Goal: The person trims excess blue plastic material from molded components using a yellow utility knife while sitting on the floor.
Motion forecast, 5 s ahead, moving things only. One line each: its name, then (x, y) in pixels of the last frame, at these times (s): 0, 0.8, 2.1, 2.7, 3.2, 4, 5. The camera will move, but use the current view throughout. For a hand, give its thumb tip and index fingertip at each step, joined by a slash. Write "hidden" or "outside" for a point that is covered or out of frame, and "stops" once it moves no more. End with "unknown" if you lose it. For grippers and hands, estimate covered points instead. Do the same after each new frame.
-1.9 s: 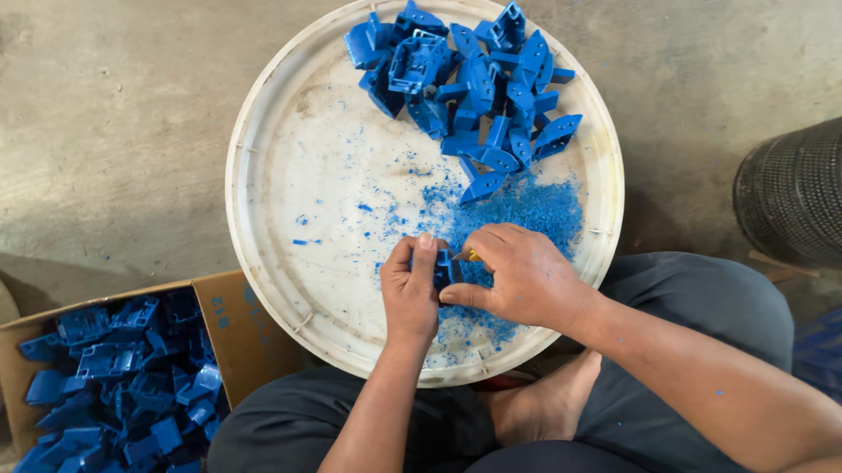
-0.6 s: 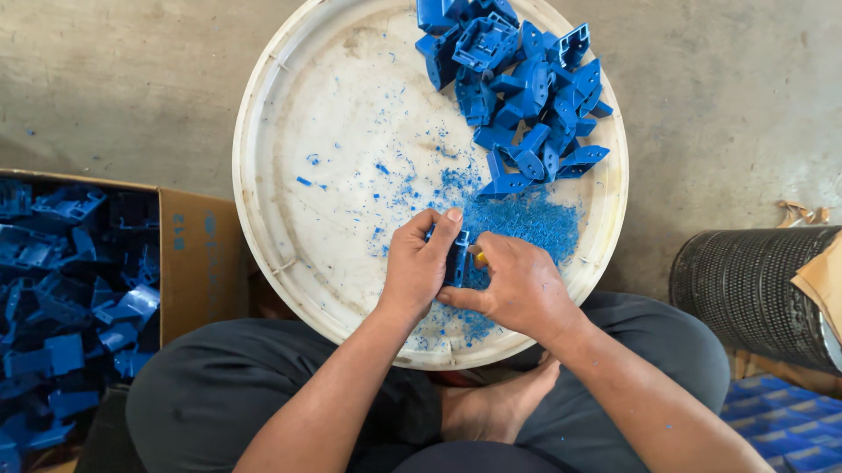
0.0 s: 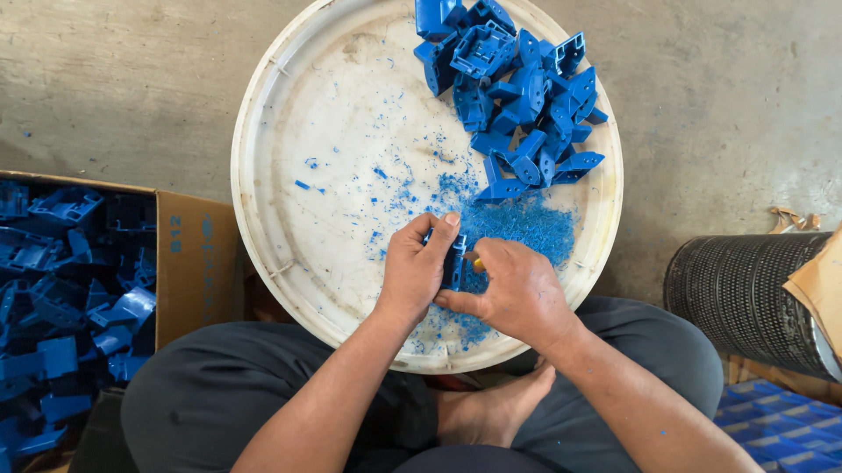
blue molded plastic part: (453, 261) (450, 259) (437, 251) (441, 250) (456, 277) (447, 248) (447, 250)
yellow utility knife: (479, 264) (475, 268) (472, 261) (469, 253) (467, 247) (488, 250) (481, 253)
left hand: (453, 218)/(452, 247) (449, 214)/(448, 244) (407, 219)/(418, 226) (414, 217)/(424, 223) (454, 225)/(450, 247) (438, 206)/(433, 226) (441, 208)/(434, 229)
right hand: (438, 303)/(480, 266) (436, 304)/(479, 272) (438, 278)/(470, 274) (477, 254)/(476, 262) (473, 245)/(488, 248) (448, 281)/(474, 243) (447, 279)/(474, 252)

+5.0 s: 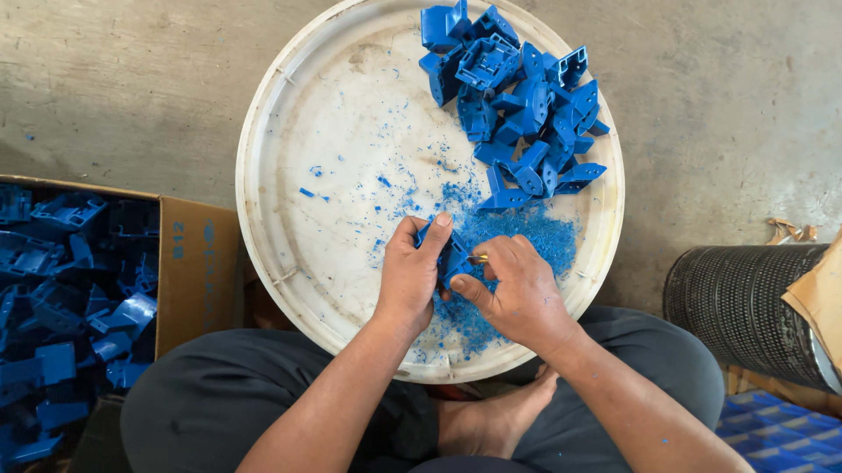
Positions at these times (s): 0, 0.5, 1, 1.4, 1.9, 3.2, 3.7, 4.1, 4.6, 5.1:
blue molded plastic part: (449, 256) (446, 255) (446, 255) (454, 263) (451, 265) (465, 259) (410, 243) (422, 260) (420, 255) (418, 250)
yellow utility knife: (483, 260) (482, 261) (486, 262) (506, 263) (515, 273) (499, 249) (446, 271) (438, 277) (447, 273) (444, 265)
left hand: (444, 214)/(436, 236) (448, 217)/(438, 240) (454, 218)/(440, 239) (462, 226)/(449, 242) (465, 227)/(452, 241) (447, 236)/(445, 231) (406, 212)/(402, 219) (417, 230)/(410, 233) (411, 226)/(406, 235) (408, 221)/(404, 231)
right hand: (448, 286)/(475, 259) (449, 287)/(476, 259) (449, 295)/(476, 262) (445, 300)/(475, 265) (448, 303)/(489, 290) (481, 258)/(478, 265) (452, 284)/(434, 273) (442, 286)/(422, 292) (444, 289)/(430, 277) (448, 289)/(442, 265)

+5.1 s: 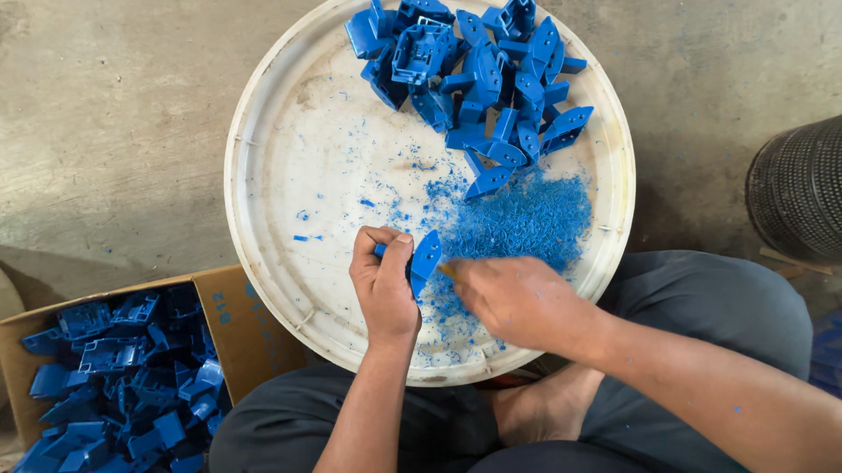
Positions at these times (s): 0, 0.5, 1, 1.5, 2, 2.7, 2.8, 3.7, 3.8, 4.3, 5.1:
blue molded plastic part: (421, 263) (422, 263) (417, 262) (430, 255) (416, 269) (421, 271) (419, 272) (416, 266) (416, 266) (416, 267) (465, 315)
yellow utility knife: (449, 269) (452, 268) (468, 286) (468, 255) (445, 286) (448, 283) (446, 286) (443, 277) (442, 278) (441, 297) (521, 303)
left hand: (403, 239)/(401, 250) (403, 239)/(400, 251) (402, 241)/(398, 245) (410, 247)/(410, 230) (403, 247)/(400, 253) (404, 250)/(397, 257) (405, 249)/(397, 258) (399, 243)/(395, 253) (397, 243)/(393, 253) (397, 246)/(394, 254) (437, 305)/(442, 296)
right hand: (458, 293)/(447, 269) (459, 289)/(450, 270) (472, 305)/(470, 290) (472, 275)/(466, 274) (451, 301)/(450, 290) (452, 299)/(445, 286) (449, 302)/(444, 292) (453, 303)/(438, 277) (456, 304)/(439, 276) (456, 322)/(440, 291) (516, 335)/(503, 314)

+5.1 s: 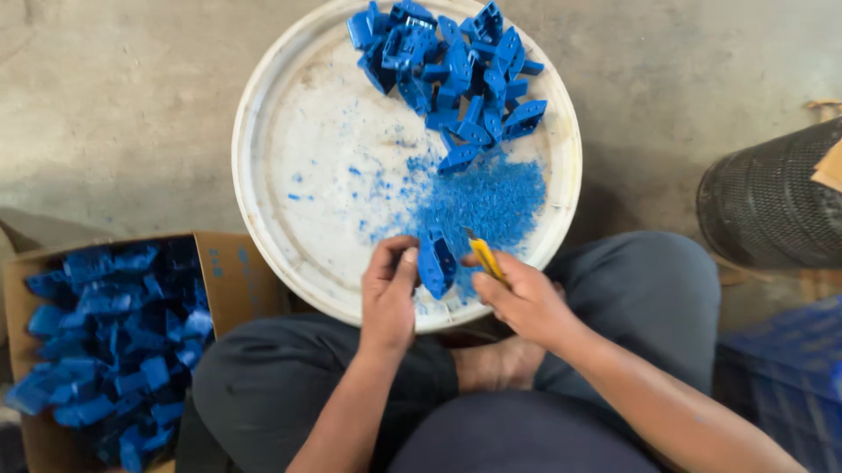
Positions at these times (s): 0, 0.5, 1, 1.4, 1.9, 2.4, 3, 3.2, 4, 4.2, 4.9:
blue molded plastic part: (437, 264) (411, 302) (417, 297) (420, 296) (419, 288) (418, 292) (410, 287) (415, 289) (420, 287) stops
yellow utility knife: (485, 258) (463, 281) (442, 307) (442, 304) (439, 293) (438, 289) (447, 290) stops
left hand: (413, 254)/(418, 247) (429, 329)/(417, 277) (437, 332)/(432, 279) (442, 331)/(437, 282) (451, 308)/(431, 270) (452, 305)/(422, 268) (443, 309)/(420, 266) (446, 313)/(425, 269) (444, 300)/(425, 262) (436, 300)/(426, 265) (436, 300)/(433, 262)
right hand: (480, 283)/(471, 270) (477, 287)/(462, 274) (457, 312)/(448, 296) (455, 316)/(452, 293) (455, 306)/(449, 279) (455, 301)/(445, 275) (459, 295)/(450, 285) (457, 296)/(451, 283) (457, 286)/(445, 278) (461, 280)/(450, 275) (455, 283)/(454, 285)

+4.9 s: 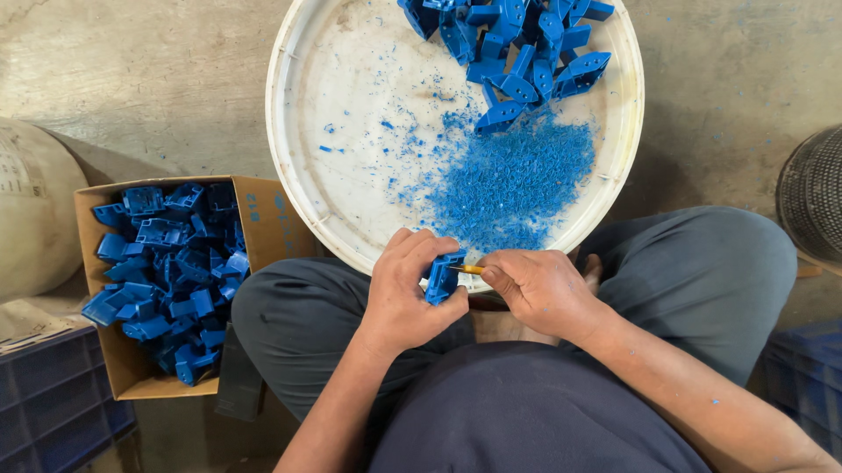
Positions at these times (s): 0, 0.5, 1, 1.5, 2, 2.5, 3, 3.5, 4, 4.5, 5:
blue molded plastic part: (443, 276) (444, 275) (443, 277) (445, 267) (459, 266) (458, 253) (455, 255) (453, 252) (452, 257) (450, 259) (460, 266)
yellow utility knife: (472, 269) (472, 269) (470, 271) (472, 260) (473, 257) (472, 257) (478, 248) (478, 245) (484, 255) (479, 256) (475, 270)
left hand: (458, 287)/(455, 248) (457, 286)/(453, 249) (455, 286)/(454, 256) (480, 279)/(453, 247) (491, 274)/(462, 236) (494, 265)/(470, 234) (494, 267)/(461, 231) (493, 263)/(461, 231) (488, 272)/(465, 233) (483, 275)/(461, 237) (479, 285)/(477, 244)
right hand: (483, 270)/(484, 269) (482, 273)/(485, 272) (477, 275)/(473, 271) (485, 272)/(473, 238) (489, 258)/(488, 268) (490, 264)/(489, 266) (488, 263)/(481, 243) (490, 262)/(480, 243) (492, 266)/(486, 244) (490, 268)/(482, 246) (490, 271)/(479, 271)

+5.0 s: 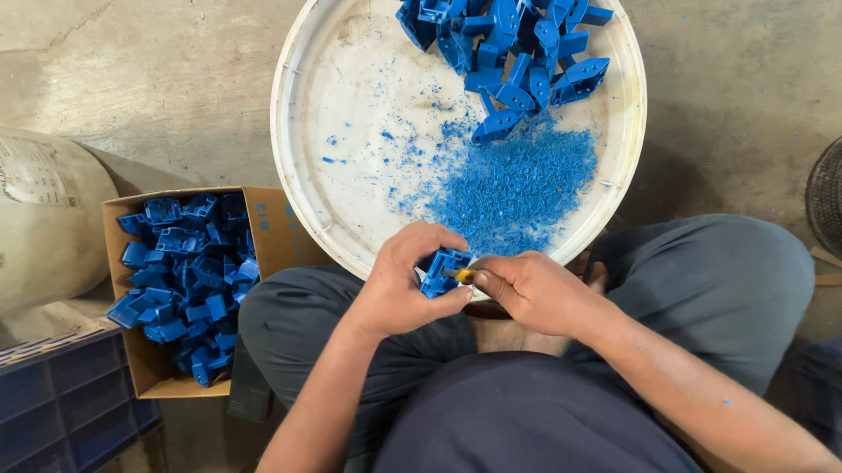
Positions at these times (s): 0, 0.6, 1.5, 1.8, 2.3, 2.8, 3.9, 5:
blue molded plastic part: (445, 272) (439, 266) (438, 266) (434, 264) (436, 269) (439, 273) (438, 278) (416, 250)
yellow utility knife: (464, 276) (470, 270) (463, 271) (462, 269) (466, 268) (463, 276) (463, 285) (487, 228)
left hand: (464, 291)/(460, 251) (458, 295)/(455, 249) (466, 285)/(451, 240) (465, 288)/(449, 245) (469, 290)/(452, 251) (468, 299)/(453, 252) (464, 311)/(454, 262) (456, 270)/(422, 221)
right hand: (478, 277)/(470, 277) (478, 282)/(472, 258) (477, 280)/(468, 255) (473, 280)/(466, 257) (472, 277)/(468, 262) (472, 281)/(470, 271) (472, 295)/(471, 279) (502, 237)/(488, 228)

